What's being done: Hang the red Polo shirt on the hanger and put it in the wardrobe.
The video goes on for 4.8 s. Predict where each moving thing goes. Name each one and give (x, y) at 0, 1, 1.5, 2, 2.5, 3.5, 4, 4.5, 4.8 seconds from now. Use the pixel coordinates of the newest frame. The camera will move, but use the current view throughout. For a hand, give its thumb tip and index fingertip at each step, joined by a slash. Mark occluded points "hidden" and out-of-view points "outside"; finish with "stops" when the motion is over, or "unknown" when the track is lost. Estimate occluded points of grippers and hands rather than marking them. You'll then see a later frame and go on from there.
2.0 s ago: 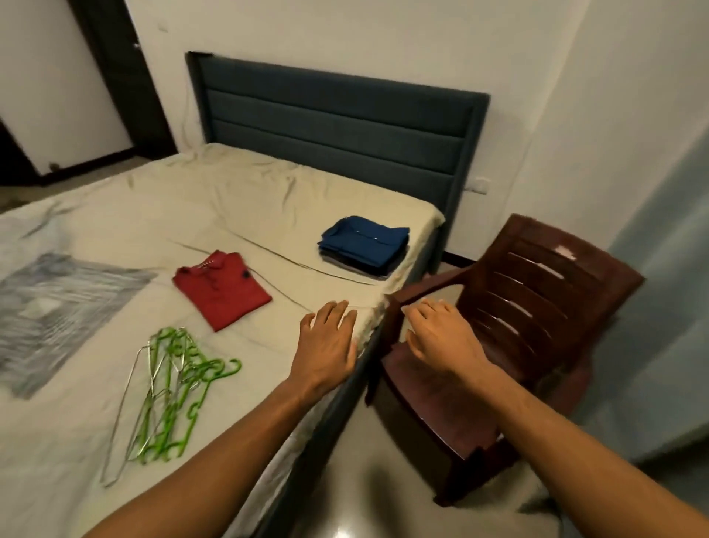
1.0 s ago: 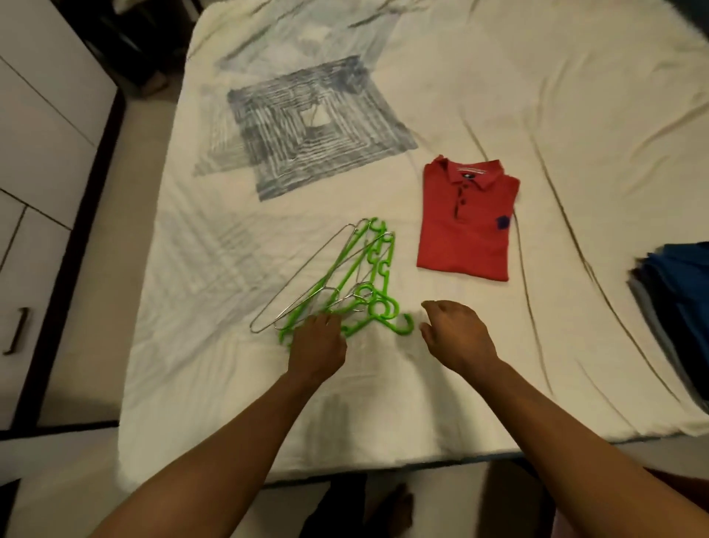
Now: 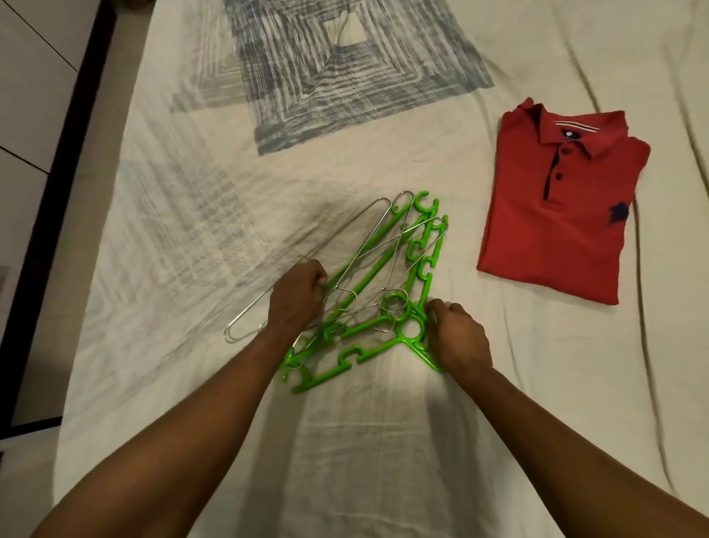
red polo shirt: (562, 203) (562, 203) (562, 203) (562, 203) (562, 203) (562, 203) (564, 207) (547, 299) (546, 300)
silver wire hanger: (314, 270) (321, 280) (327, 285) (374, 259) (600, 312) (691, 278) stops
pile of green and wire hangers: (374, 297) (359, 291) (357, 291) (361, 301) (407, 297) stops
left hand: (320, 282)/(322, 282) (334, 294)/(336, 295) (334, 303)/(328, 308) (399, 289)/(395, 292) (570, 382)/(602, 349) (551, 311)/(537, 296) (504, 258)/(500, 275) (487, 369)/(472, 369) (500, 237)/(486, 227)
right hand: (432, 325)/(431, 312) (367, 297)/(368, 299) (360, 301)/(364, 296) (419, 287)/(407, 277) (670, 360)/(656, 340) (687, 291)/(672, 292) (592, 285)/(599, 289) (605, 398)/(637, 408) (630, 271)/(633, 278)

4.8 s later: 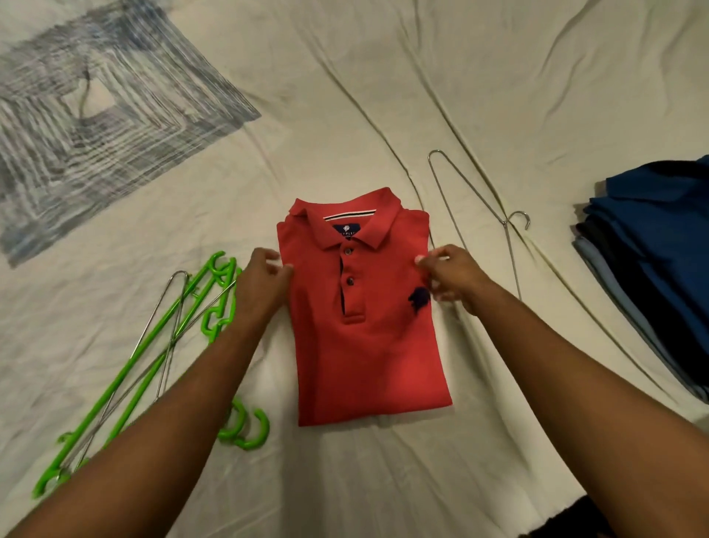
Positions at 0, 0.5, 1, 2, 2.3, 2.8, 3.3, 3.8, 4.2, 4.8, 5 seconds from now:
silver wire hanger: (483, 235) (483, 235) (483, 235) (476, 237) (467, 226) (450, 213) (450, 215) (403, 227) (390, 223) (374, 215) (368, 216)
left hand: (291, 268)/(280, 262) (308, 199)/(296, 195) (298, 231)/(294, 235) (310, 218)/(297, 223) (306, 221)/(295, 220) (408, 219)/(413, 200) (414, 219)/(416, 207) (417, 216)/(422, 203) (341, 198)/(331, 180) (308, 211)/(303, 212) (311, 221)/(303, 215)
right hand: (415, 257)/(426, 261) (417, 225)/(420, 223) (370, 223)/(370, 209) (500, 276)/(514, 272) (507, 263)/(497, 254) (487, 252)/(475, 244) (472, 250)/(469, 243) (446, 240)/(434, 238) (437, 230)/(417, 231) (434, 214)/(414, 215) (418, 198)/(405, 197)

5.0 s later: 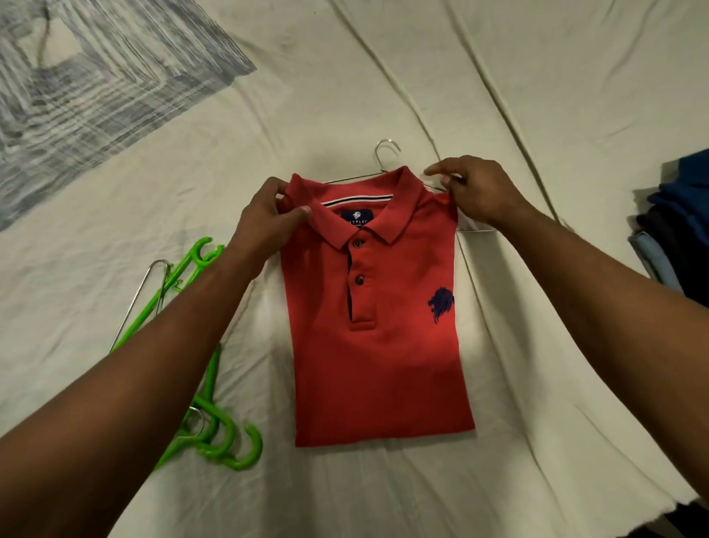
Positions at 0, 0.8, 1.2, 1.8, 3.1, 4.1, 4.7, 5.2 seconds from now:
red polo shirt: (376, 311) (378, 325) (377, 321) (377, 320) (372, 321) (376, 320) stops
silver wire hanger: (383, 200) (380, 196) (380, 196) (380, 196) (374, 168) (391, 185) (397, 218) (395, 227)
left hand: (314, 206)/(303, 198) (308, 312)/(337, 304) (317, 292)/(331, 287) (351, 273)/(349, 225) (288, 166)/(291, 162) (301, 182)/(317, 187) (309, 228)/(323, 233) (373, 292)/(334, 229)
right hand: (445, 179)/(428, 176) (440, 259)/(430, 235) (426, 251)/(413, 223) (435, 254)/(419, 209) (424, 265)/(405, 247) (429, 265)/(407, 247) (413, 226)/(409, 222) (404, 217)/(433, 206)

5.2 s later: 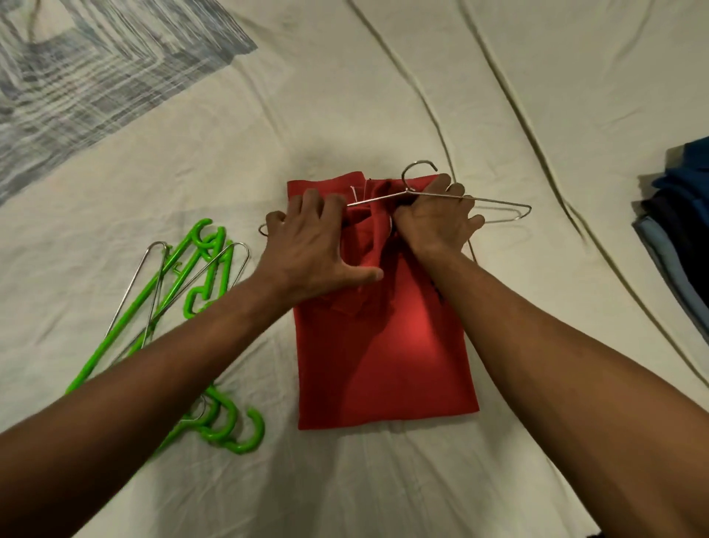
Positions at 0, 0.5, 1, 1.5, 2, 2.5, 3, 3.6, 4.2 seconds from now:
red polo shirt: (380, 302) (378, 300) (371, 301) (373, 300) (378, 290) (374, 293) (371, 286) (377, 281) (373, 287)
silver wire hanger: (401, 209) (406, 240) (404, 244) (397, 253) (397, 259) (392, 260) (379, 266) (374, 343) (373, 418)
left hand: (379, 272)/(339, 210) (364, 307)/(344, 231) (356, 280)/(340, 261) (399, 242)/(384, 202) (378, 163)/(369, 151) (356, 235)/(345, 220) (336, 188)/(312, 182) (324, 204)/(311, 177) (416, 328)/(431, 271)
right hand: (409, 200)/(439, 189) (423, 218)/(482, 205) (426, 233)/(421, 243) (402, 265)/(394, 257) (400, 273)/(393, 268) (394, 275)/(390, 267) (387, 282)/(382, 274) (379, 365)/(379, 353) (374, 438)/(378, 429)

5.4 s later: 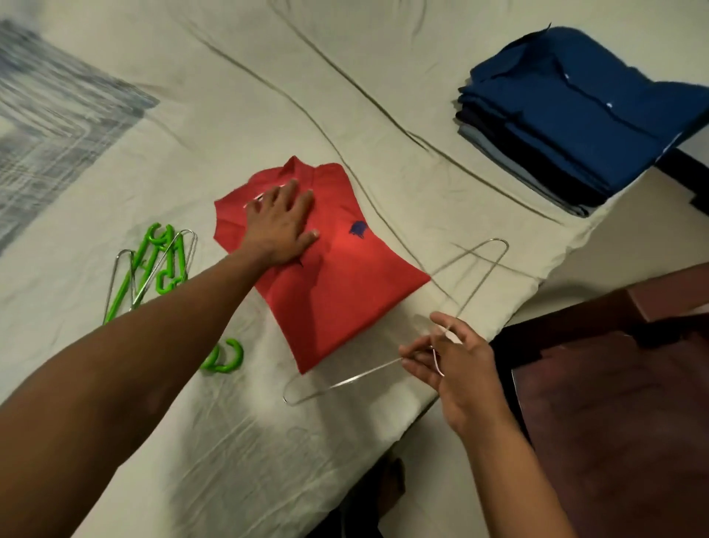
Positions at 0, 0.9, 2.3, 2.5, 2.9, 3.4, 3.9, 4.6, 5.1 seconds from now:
red polo shirt: (316, 261) (349, 298) hidden hidden hidden hidden hidden hidden hidden
silver wire hanger: (404, 333) (468, 383) hidden hidden hidden hidden hidden hidden hidden
left hand: (319, 231)/(310, 191) (310, 250)/(304, 250) unknown
right hand: (431, 332)/(427, 313) (506, 372)/(507, 360) unknown

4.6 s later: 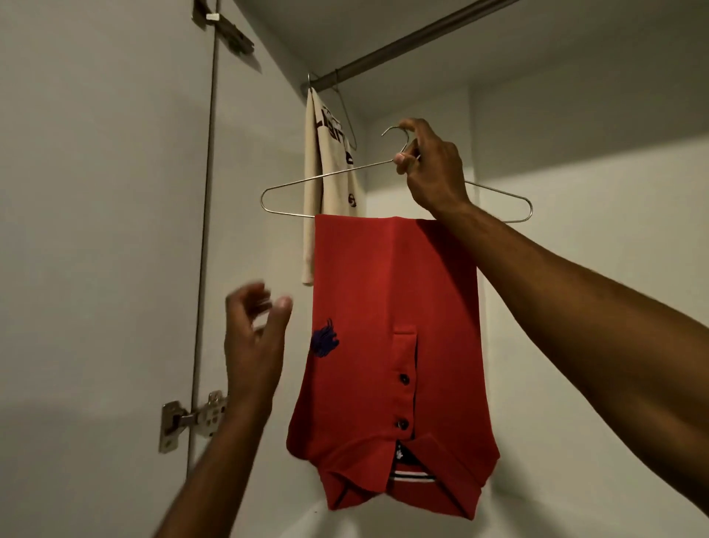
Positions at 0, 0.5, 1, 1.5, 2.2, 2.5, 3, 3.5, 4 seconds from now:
red polo shirt: (395, 361) (380, 316) (377, 270) (368, 222) (354, 194) (349, 199) (349, 211) stops
silver wire hanger: (397, 191) (389, 176) (387, 157) (370, 128) (342, 88) (340, 93) (350, 108) (350, 108) hidden
left hand: (291, 298)/(268, 282) (326, 156)/(346, 181) (335, 124)/(337, 139) (320, 94)/(328, 93) (300, 66)/(310, 67) (298, 71)/(304, 66) (311, 98)/(297, 75) (296, 227)/(284, 195) outside
right hand: (399, 156)/(403, 122) (399, 148)/(405, 137) (395, 131)/(399, 143) (387, 112)/(380, 117) (365, 83)/(354, 83) (362, 78)/(356, 84) (377, 89)/(380, 84) (318, 190)/(315, 177) outside

